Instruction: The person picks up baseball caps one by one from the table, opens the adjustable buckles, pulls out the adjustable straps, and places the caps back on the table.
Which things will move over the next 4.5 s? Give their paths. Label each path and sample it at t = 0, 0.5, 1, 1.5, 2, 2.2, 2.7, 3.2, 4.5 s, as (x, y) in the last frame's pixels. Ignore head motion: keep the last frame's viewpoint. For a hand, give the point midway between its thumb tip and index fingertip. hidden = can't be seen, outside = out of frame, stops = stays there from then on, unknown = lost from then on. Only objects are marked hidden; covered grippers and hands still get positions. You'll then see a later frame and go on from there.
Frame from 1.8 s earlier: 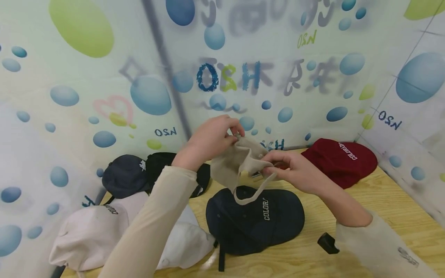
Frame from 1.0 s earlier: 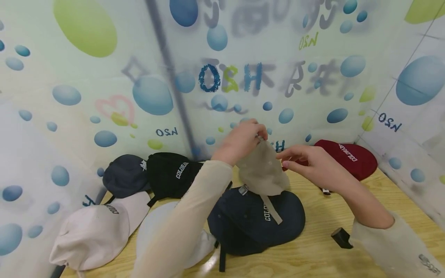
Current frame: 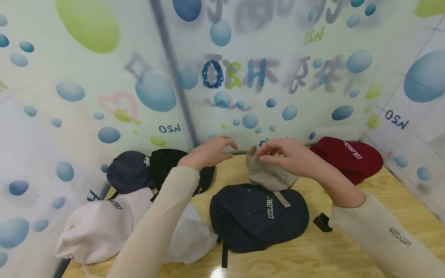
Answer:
black baseball cap: (174, 168) (174, 168) (178, 172) (182, 172) (194, 167) (194, 164) (204, 161) (217, 160) (228, 161)
left hand: (231, 153) (165, 155) (152, 153) (157, 151) (175, 141) (182, 140) (195, 130) (209, 129) (229, 186)
right hand: (256, 159) (228, 167) (226, 176) (234, 178) (236, 178) (234, 179) (221, 169) (238, 172) (258, 171)

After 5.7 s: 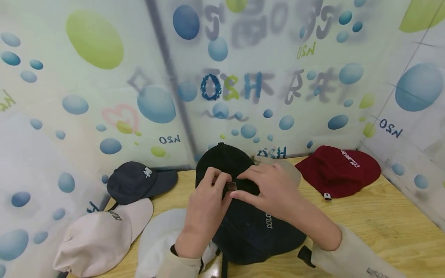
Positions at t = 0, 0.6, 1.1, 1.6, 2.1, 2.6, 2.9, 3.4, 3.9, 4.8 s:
left hand: (228, 187) (224, 183) (222, 181) (218, 181) (220, 183) (221, 176) (223, 181) (211, 177) (216, 174) (203, 174)

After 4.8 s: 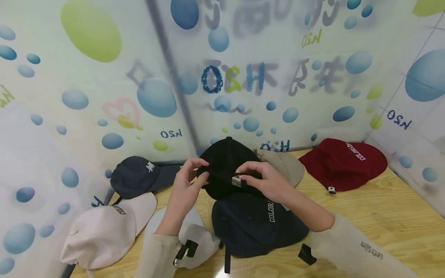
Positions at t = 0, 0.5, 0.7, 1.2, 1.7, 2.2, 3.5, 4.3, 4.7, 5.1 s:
black baseball cap: (227, 164) (232, 159) (232, 160) (231, 164) (229, 165) (225, 174) (216, 159) (220, 172) stops
left hand: (205, 169) (228, 175) (227, 176) (207, 172) (198, 157) (215, 141) (209, 132) (194, 154) (189, 160) (184, 163)
right hand: (235, 177) (233, 176) (233, 177) (241, 178) (240, 182) (235, 186) (248, 175) (252, 174) (252, 180) (250, 180)

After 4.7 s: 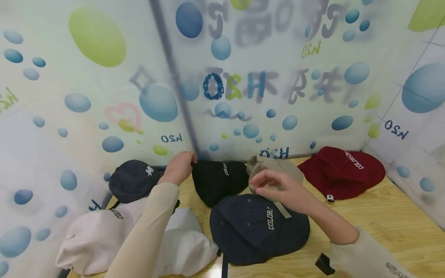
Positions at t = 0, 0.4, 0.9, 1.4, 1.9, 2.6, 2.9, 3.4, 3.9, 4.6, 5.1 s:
pale pink baseball cap: (96, 237) (96, 237) (96, 237) (96, 237) (96, 237) (109, 235) (109, 231) (108, 216) (143, 182) (221, 162) (236, 170)
left hand: (188, 165) (184, 168) (164, 179) (125, 198) (94, 225) (76, 244) (78, 218) (90, 179) (137, 143) (222, 128) (240, 141)
right hand: (251, 187) (250, 186) (241, 182) (238, 183) (241, 183) (244, 185) (246, 185) (248, 183) (239, 178) (224, 191) (244, 185)

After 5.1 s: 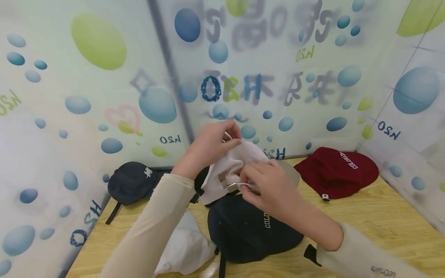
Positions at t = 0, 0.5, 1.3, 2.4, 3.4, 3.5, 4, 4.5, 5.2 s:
pale pink baseball cap: (232, 168) (234, 168) (232, 171) (234, 174) (234, 175) (234, 175) (235, 175) (234, 177) (229, 196)
left hand: (236, 141) (233, 189) (229, 185) (230, 188) (231, 188) (225, 188) (216, 184) (219, 187) (215, 169)
right hand: (241, 184) (244, 182) (238, 183) (238, 185) (238, 184) (239, 183) (240, 184) (237, 186) (243, 196)

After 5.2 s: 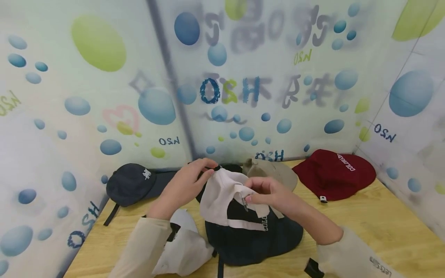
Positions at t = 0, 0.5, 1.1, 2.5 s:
pale pink baseball cap: (227, 197) (229, 203) (216, 193) (118, 246)
left hand: (213, 170) (221, 181) (209, 165) (84, 226)
right hand: (241, 197) (240, 201) (243, 197) (249, 194)

